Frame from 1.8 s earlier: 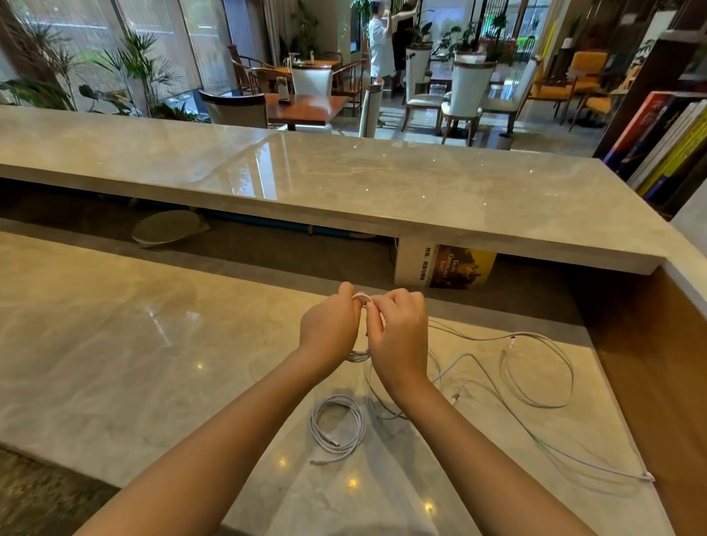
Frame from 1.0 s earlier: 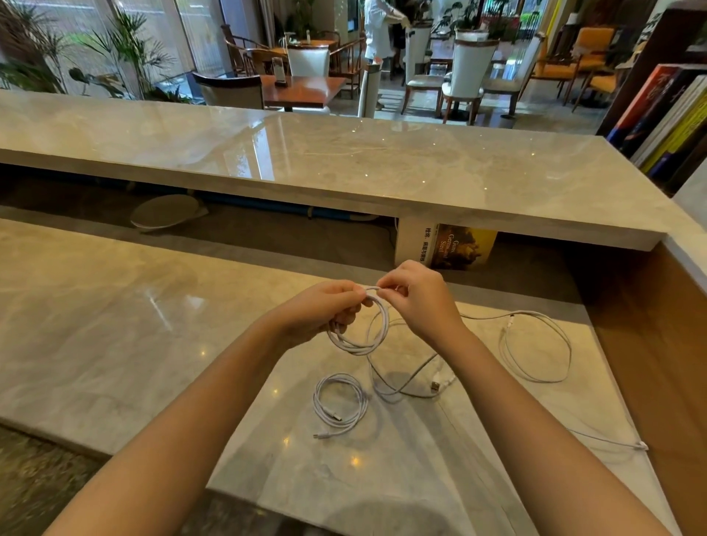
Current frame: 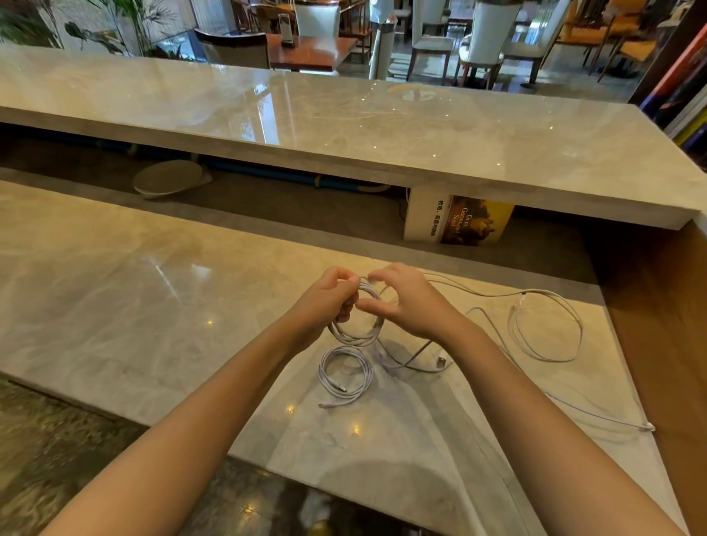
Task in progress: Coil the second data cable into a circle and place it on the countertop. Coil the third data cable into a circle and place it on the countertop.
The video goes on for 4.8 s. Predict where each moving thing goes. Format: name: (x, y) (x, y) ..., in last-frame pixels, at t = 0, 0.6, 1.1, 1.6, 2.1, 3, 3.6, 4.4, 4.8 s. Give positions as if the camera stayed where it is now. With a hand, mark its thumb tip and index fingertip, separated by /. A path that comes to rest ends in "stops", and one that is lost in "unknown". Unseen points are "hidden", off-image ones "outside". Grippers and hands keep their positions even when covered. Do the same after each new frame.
white data cable: (357, 314) (354, 318) (343, 355) (339, 368) (355, 374) stops
white data cable: (482, 312) (482, 312) (482, 312) (482, 312) (490, 312) (469, 207) (452, 222) (428, 248) (397, 217)
left hand: (358, 276)/(362, 283) (360, 282)/(366, 286) (340, 339)/(341, 337) (337, 352)/(328, 338) (432, 342)/(443, 344) (469, 267)/(497, 291) (395, 169)/(424, 181) (409, 220)/(422, 242) (368, 170)/(385, 177)
right hand: (356, 297)/(364, 277) (356, 308)/(361, 312) (349, 345)/(357, 336) (344, 355)/(358, 339) (514, 355)/(523, 335) (505, 227)/(507, 210) (478, 255)/(486, 292) (440, 187)/(440, 186) (441, 274)/(441, 301)

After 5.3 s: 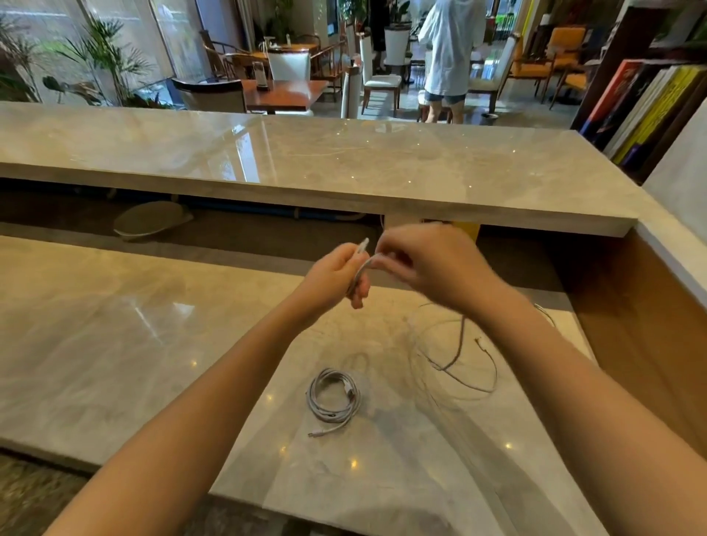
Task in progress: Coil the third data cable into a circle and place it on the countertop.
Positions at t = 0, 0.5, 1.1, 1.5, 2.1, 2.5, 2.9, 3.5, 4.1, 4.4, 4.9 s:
white data cable: (361, 265) (361, 226) (389, 248) (377, 307) (386, 288) (391, 291) (384, 299) (378, 305) (369, 296) (375, 292) (382, 291)
left hand: (364, 255)/(373, 268) (338, 198)/(350, 208) (396, 255)/(399, 264) (384, 274)/(390, 287) (372, 254)/(380, 273) (374, 261)/(393, 273) (368, 267)/(381, 281) (363, 274)/(379, 292) (344, 265)/(363, 266) (345, 272)/(361, 266) (350, 285)/(365, 288)
right hand: (368, 255)/(374, 253) (444, 237)/(440, 262) (407, 263)/(417, 265) (427, 265)/(425, 259) (414, 268)/(391, 281) (398, 283)/(390, 280) (396, 293)/(388, 287) (389, 312)/(387, 311) (401, 323)/(404, 331) (390, 318)/(381, 316) (405, 300)/(395, 289)

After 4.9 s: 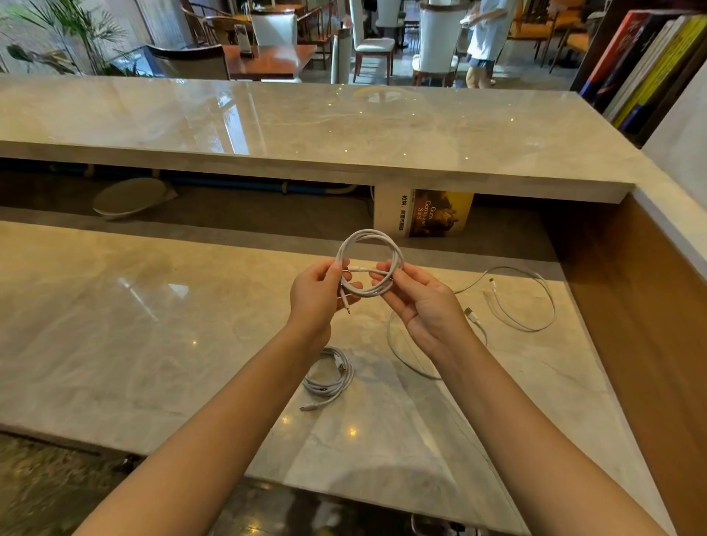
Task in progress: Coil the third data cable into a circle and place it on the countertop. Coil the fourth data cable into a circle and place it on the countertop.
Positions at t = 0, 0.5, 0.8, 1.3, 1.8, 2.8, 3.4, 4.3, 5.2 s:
white data cable: (368, 263) (371, 271) (353, 281) (320, 360) (323, 369) stops
white data cable: (477, 300) (477, 300) (477, 300) (477, 300) (459, 302) (450, 258) (367, 165) (416, 166) (351, 199)
left hand: (337, 259)/(352, 262) (341, 263)/(356, 261) (324, 271)/(340, 268) (294, 360)/(298, 356) (334, 323)/(335, 310) (416, 253)/(428, 249) (230, 130)/(280, 141) (402, 156)/(401, 215) (312, 122)/(343, 106)
right hand: (393, 272)/(383, 262) (394, 285)/(375, 274) (373, 283)/(366, 281) (337, 352)/(341, 351) (396, 334)/(400, 333) (428, 247)/(416, 250) (433, 204)/(421, 226) (410, 168)/(413, 155) (394, 240)/(390, 273)

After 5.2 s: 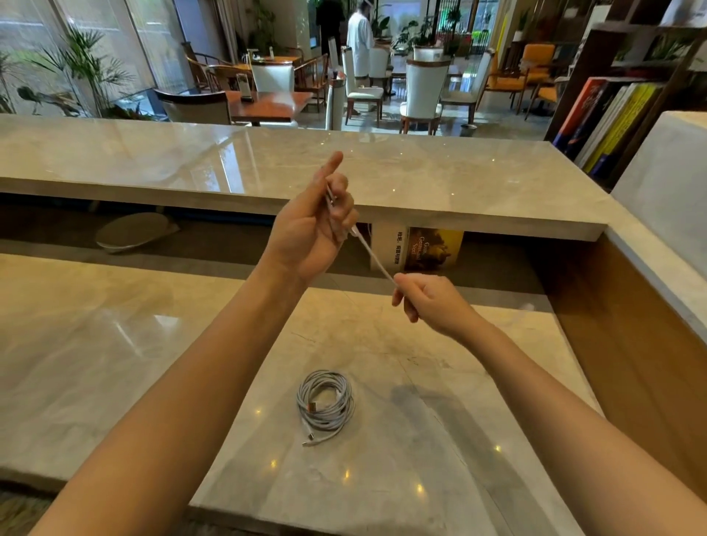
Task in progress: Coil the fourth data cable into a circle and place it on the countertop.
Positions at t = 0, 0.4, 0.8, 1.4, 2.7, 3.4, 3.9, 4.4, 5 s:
white data cable: (362, 241) (379, 260) (371, 249) (362, 266) (371, 303) (365, 310) (369, 325) (361, 314) (351, 317)
left hand: (325, 172)/(351, 159) (371, 254)/(382, 275) (350, 216)/(364, 225) (374, 261)/(375, 278) (346, 262)/(358, 284) (345, 290)/(361, 298) (353, 292)/(357, 310) (337, 288)/(348, 307) (335, 290)/(345, 306)
right hand: (395, 275)/(392, 306) (390, 249)/(394, 245) (410, 253)/(401, 283) (361, 284)/(361, 282) (405, 257)/(367, 287) (389, 287)/(370, 298) (394, 311)/(398, 333) (368, 316)/(363, 309) (363, 328)/(367, 336)

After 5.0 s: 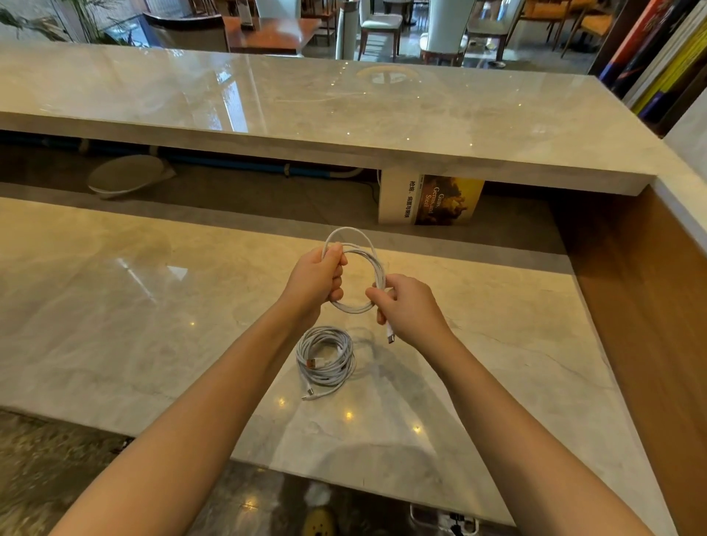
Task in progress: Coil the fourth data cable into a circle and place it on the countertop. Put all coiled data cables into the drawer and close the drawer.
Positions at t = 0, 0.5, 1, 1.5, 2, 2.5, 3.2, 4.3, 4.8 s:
white data cable: (355, 273) (354, 269) (363, 259) (358, 261) (352, 271) (334, 292) (325, 350) hidden hidden
bunch of coiled white data cables: (325, 359) (325, 359) (325, 359) (325, 359) (325, 359) (325, 359) (324, 357) (372, 398) (439, 460)
left hand: (338, 243)/(347, 262) (329, 233)/(344, 249) (333, 245)/(348, 265) (326, 250)/(344, 263) (327, 267)/(336, 274) (325, 296)/(323, 286) (315, 339)/(302, 361) (363, 370)/(374, 364) (429, 420)/(442, 401)
right hand: (367, 285)/(371, 294) (371, 312)/(372, 324) (378, 276)/(375, 268) (379, 270)/(371, 265) (373, 272)/(365, 276) (340, 300)/(342, 292) (340, 337)/(342, 327) (401, 388)/(399, 371) (472, 451)/(473, 431)

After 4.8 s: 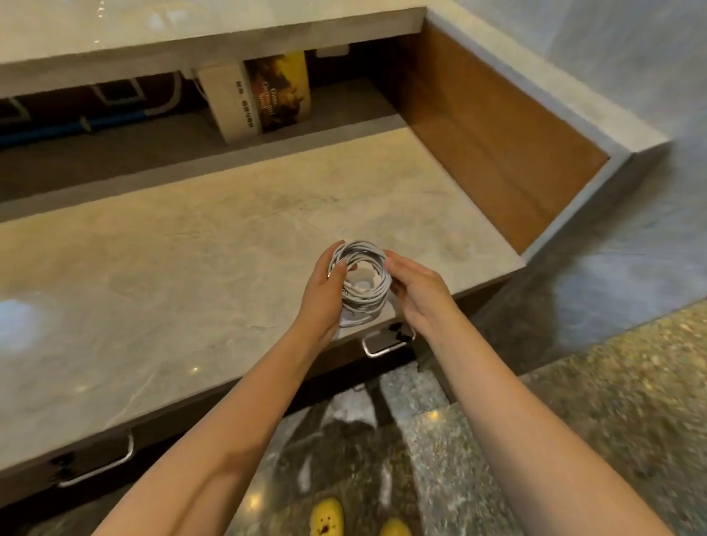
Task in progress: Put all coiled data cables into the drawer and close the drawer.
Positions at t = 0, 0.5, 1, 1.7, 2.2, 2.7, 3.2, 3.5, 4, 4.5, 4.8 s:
bunch of coiled white data cables: (360, 280) (373, 281) (372, 281) (375, 283) (373, 282) (390, 368) (382, 396) (386, 397) (370, 361) stops
wooden drawer with metal handle: (387, 332) (387, 332) (390, 335) (412, 364) (425, 388) (440, 422) (451, 445) (452, 445) (444, 433) (419, 387) (402, 363)
left hand: (342, 264)/(346, 247) (351, 268)/(353, 253) (350, 270)/(350, 254) (352, 270)/(356, 252) (351, 273)/(353, 255) (370, 347)/(376, 328) (365, 374)/(368, 361) (371, 378)/(362, 360) (413, 452)/(389, 408) (377, 397)/(370, 386) (335, 401)/(343, 399)
right hand: (381, 265)/(378, 256) (448, 336)/(449, 330) (409, 340)/(397, 339) (433, 381)/(417, 380) (405, 373)/(410, 360) (422, 413)/(437, 404) (432, 437)/(450, 427) (433, 437)/(450, 426) (426, 424)/(440, 409) (453, 382)/(454, 372) (449, 351)/(436, 348)

